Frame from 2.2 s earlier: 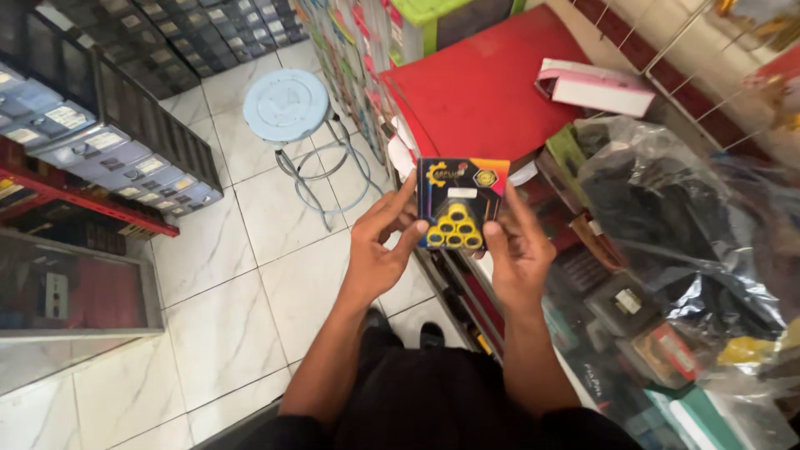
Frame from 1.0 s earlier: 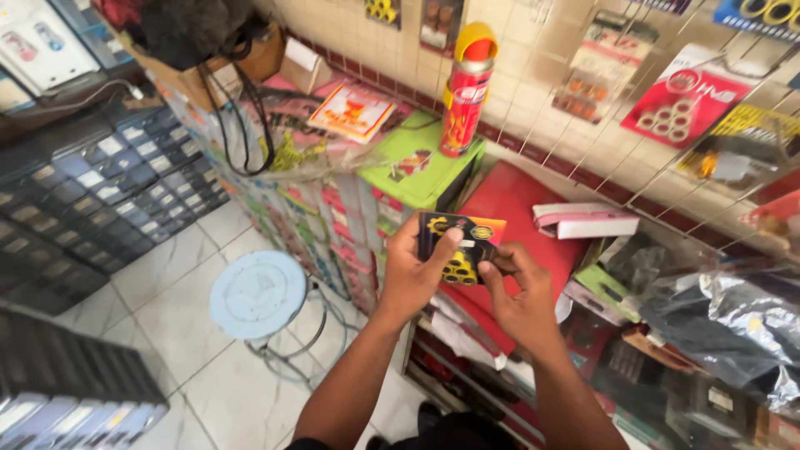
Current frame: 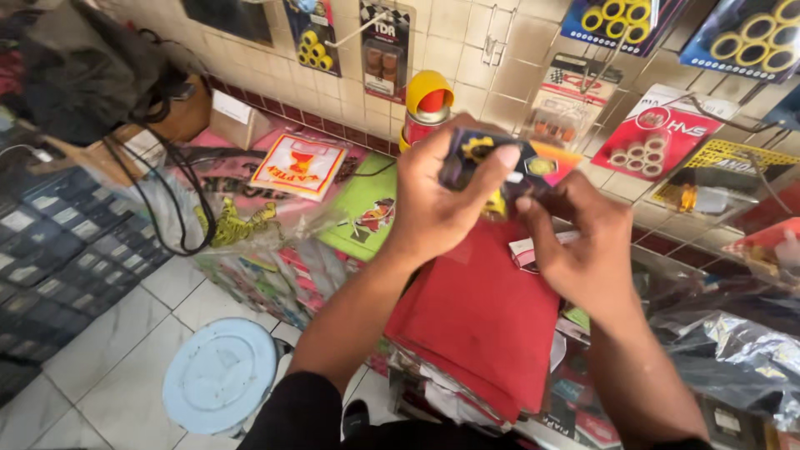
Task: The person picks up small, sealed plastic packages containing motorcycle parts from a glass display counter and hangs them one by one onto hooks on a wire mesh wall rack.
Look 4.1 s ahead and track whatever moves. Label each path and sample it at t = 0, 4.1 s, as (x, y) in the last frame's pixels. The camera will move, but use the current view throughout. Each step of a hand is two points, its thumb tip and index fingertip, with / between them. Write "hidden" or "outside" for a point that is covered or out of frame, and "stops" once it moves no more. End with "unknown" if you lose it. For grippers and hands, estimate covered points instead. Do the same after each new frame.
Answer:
blister pack of yellow rollers: (505, 172) outside
right hand: (527, 197)/(538, 195) outside

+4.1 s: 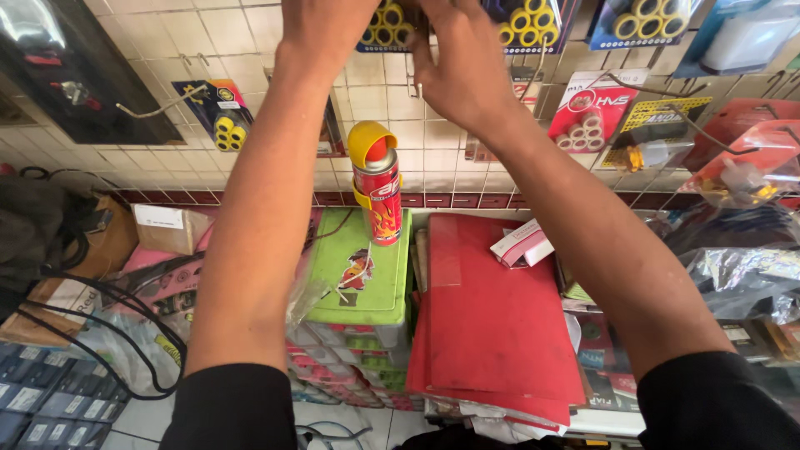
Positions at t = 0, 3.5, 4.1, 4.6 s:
blister pack of yellow rollers: (389, 21) hidden hidden (409, 28)

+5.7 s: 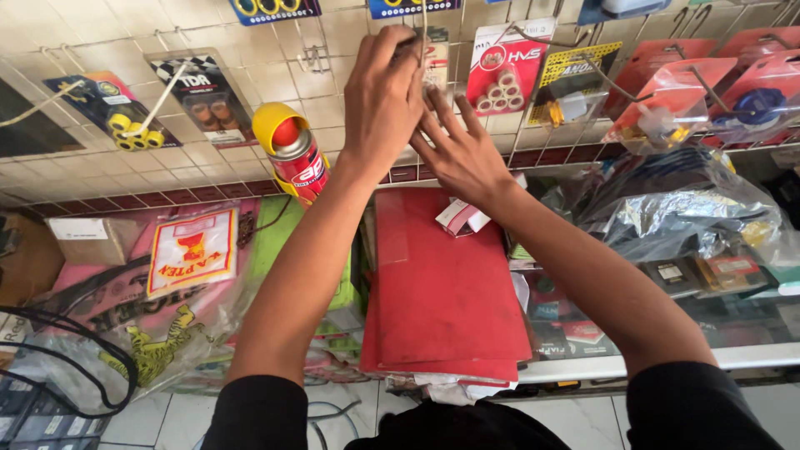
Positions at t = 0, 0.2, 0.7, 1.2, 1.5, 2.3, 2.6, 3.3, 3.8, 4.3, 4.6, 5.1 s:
left hand: (417, 67)/(421, 46) (412, 63)/(417, 48) (412, 55)/(415, 38) (512, 89)/(514, 60) (525, 46)/(535, 27) (522, 48)/(543, 18) (521, 48)/(542, 13) (593, 126)/(611, 91) (594, 142)/(612, 81) (582, 133)/(604, 95) (580, 131)/(610, 87) (571, 135)/(616, 81)
right hand: (435, 151)/(411, 117) (428, 135)/(414, 104) (476, 119)/(456, 87) (489, 126)/(488, 87) (500, 126)/(494, 90) (517, 116)/(511, 80) (563, 144)/(550, 107) (654, 145)/(646, 122) (665, 131)/(692, 127) (671, 117)/(671, 103) (671, 116)/(675, 98) (739, 140)/(752, 110)

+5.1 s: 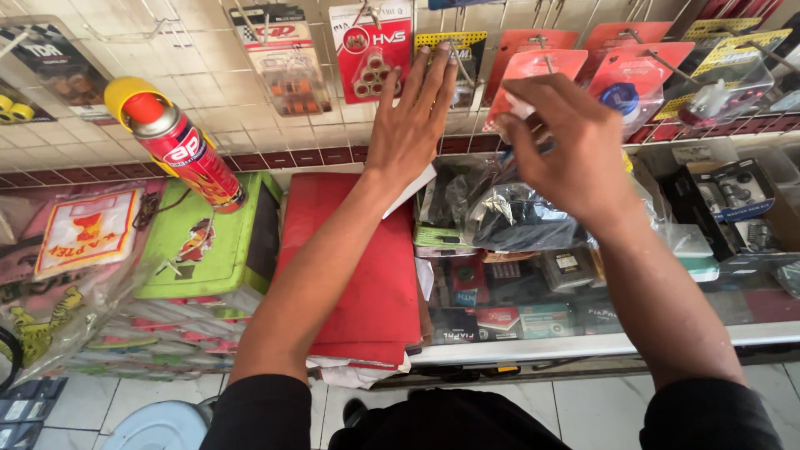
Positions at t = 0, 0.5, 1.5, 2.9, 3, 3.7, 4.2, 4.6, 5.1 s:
left hand: (424, 113)/(448, 60) (420, 116)/(446, 63) (438, 129)/(444, 74) (433, 113)/(445, 65) (433, 115)/(444, 69) (377, 109)/(388, 55) (379, 98)/(386, 58) (373, 105)/(387, 60) (365, 149)/(363, 101)
right hand: (508, 115)/(508, 86) (561, 129)/(560, 111) (499, 171)/(501, 148) (463, 91)/(462, 73) (461, 93)/(458, 73) (468, 110)/(471, 68) (464, 108)/(465, 72) (460, 117)/(466, 68) (403, 202)/(396, 162)

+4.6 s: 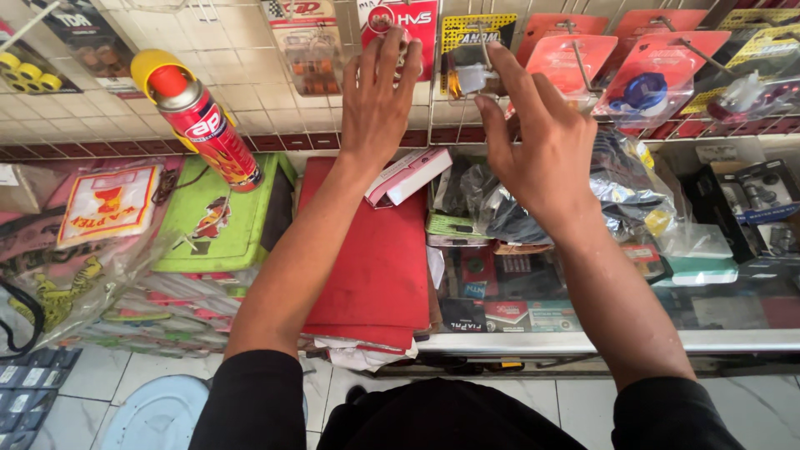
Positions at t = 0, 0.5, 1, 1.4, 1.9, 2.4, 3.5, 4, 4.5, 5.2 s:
left hand: (394, 87)/(411, 40) (384, 131)/(385, 81) (345, 243)/(329, 203) (331, 391)/(296, 367) outside outside outside outside outside outside
right hand: (486, 100)/(496, 47) (422, 186)/(418, 144) (382, 277)/(372, 230) (363, 392)/(340, 345) outside outside outside outside outside outside

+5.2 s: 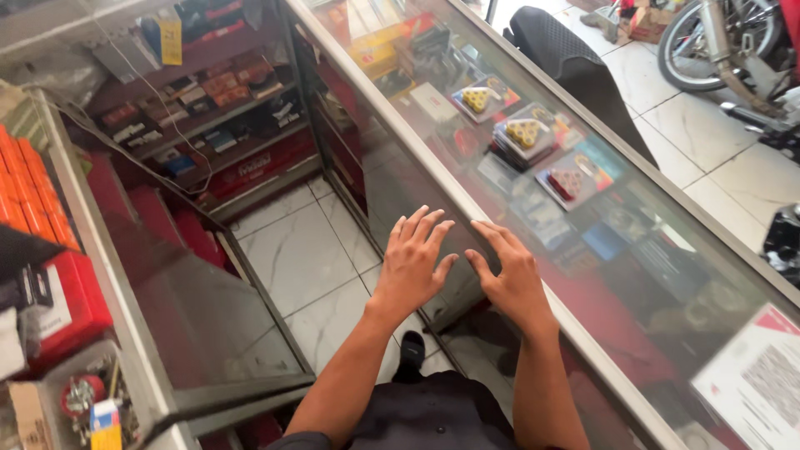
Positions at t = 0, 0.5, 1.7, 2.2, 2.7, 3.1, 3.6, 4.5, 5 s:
blister pack of yellow rollers: (482, 99) (482, 99) (482, 99) (482, 99) (482, 99) (547, 118) (546, 98) (551, 80) (554, 82)
left hand: (453, 258)/(450, 222) (444, 202)/(444, 168) (437, 162)/(447, 135) (468, 159)/(484, 133) (514, 148)/(527, 121) (544, 156)/(549, 131) (542, 141)/(554, 121) (569, 107)/(567, 117) (570, 112)/(580, 111)
right hand: (469, 253)/(475, 221) (456, 190)/(461, 164) (450, 160)/(465, 139) (481, 155)/(499, 137) (522, 150)/(542, 134) (537, 161)/(568, 158) (546, 149)/(571, 143) (581, 130)/(566, 135) (580, 134)/(568, 136)

